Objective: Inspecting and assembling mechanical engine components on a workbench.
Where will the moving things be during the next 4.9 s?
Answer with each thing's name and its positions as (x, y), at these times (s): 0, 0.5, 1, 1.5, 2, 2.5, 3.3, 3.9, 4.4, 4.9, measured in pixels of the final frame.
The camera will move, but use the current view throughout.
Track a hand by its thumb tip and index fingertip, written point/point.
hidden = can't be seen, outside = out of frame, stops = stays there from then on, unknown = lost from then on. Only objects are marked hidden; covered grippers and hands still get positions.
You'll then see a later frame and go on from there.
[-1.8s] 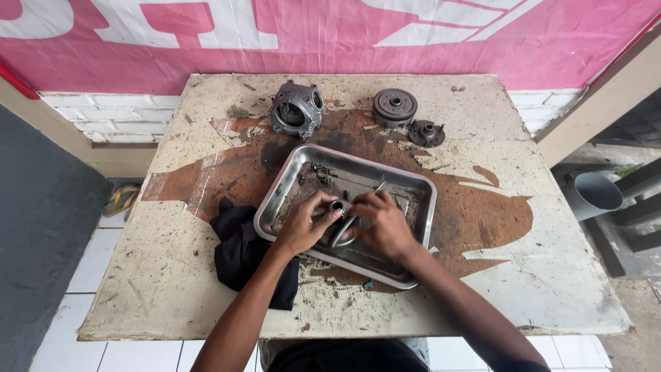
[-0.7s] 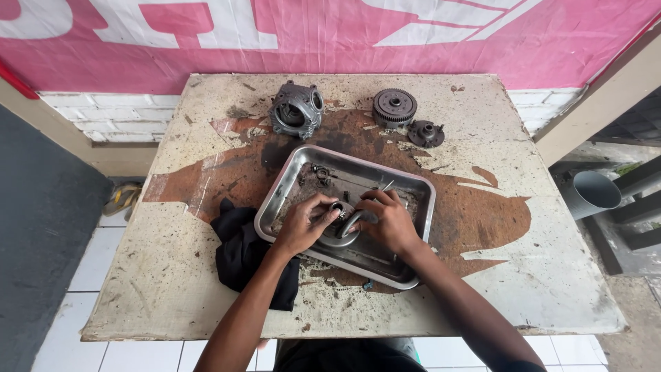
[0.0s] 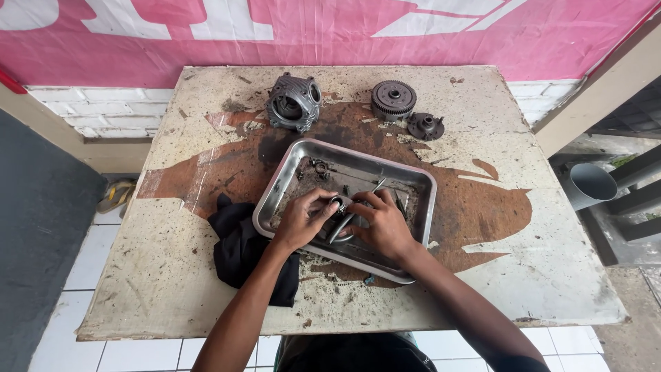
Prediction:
brush with curved gray handle: (343, 221) (341, 224) (344, 222) (350, 212) (341, 224) (367, 198) (347, 224) (342, 226) (355, 213) (347, 219)
right hand: (343, 230)/(347, 210) (343, 232)/(346, 210) (345, 230)/(348, 210) (346, 223)/(352, 204) (344, 229)/(347, 210) (364, 205)/(375, 185) (347, 231)/(348, 211) (345, 233)/(351, 206) (354, 225)/(362, 203) (351, 230)/(358, 205)

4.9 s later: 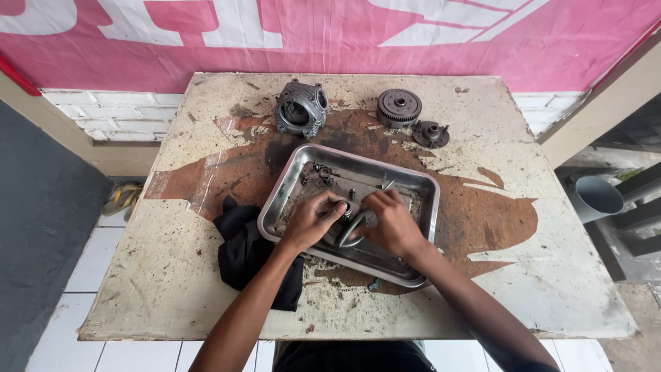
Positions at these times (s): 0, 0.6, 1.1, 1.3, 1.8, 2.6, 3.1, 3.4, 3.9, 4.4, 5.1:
right hand: (358, 235)/(365, 210) (358, 228)/(363, 206) (350, 239)/(355, 218) (356, 230)/(362, 211) (353, 232)/(359, 211) (356, 228)/(364, 206) (352, 237)/(360, 214) (353, 236)/(362, 213) (358, 230)/(366, 208) (352, 233)/(362, 211) (357, 228)/(367, 206)

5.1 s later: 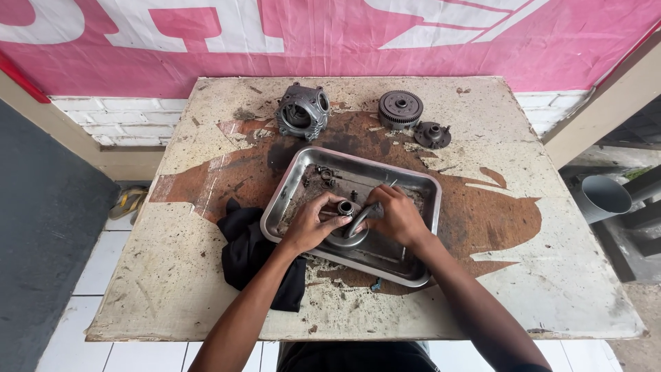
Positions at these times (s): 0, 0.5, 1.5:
brush with curved gray handle: (360, 216) (351, 228) (349, 234)

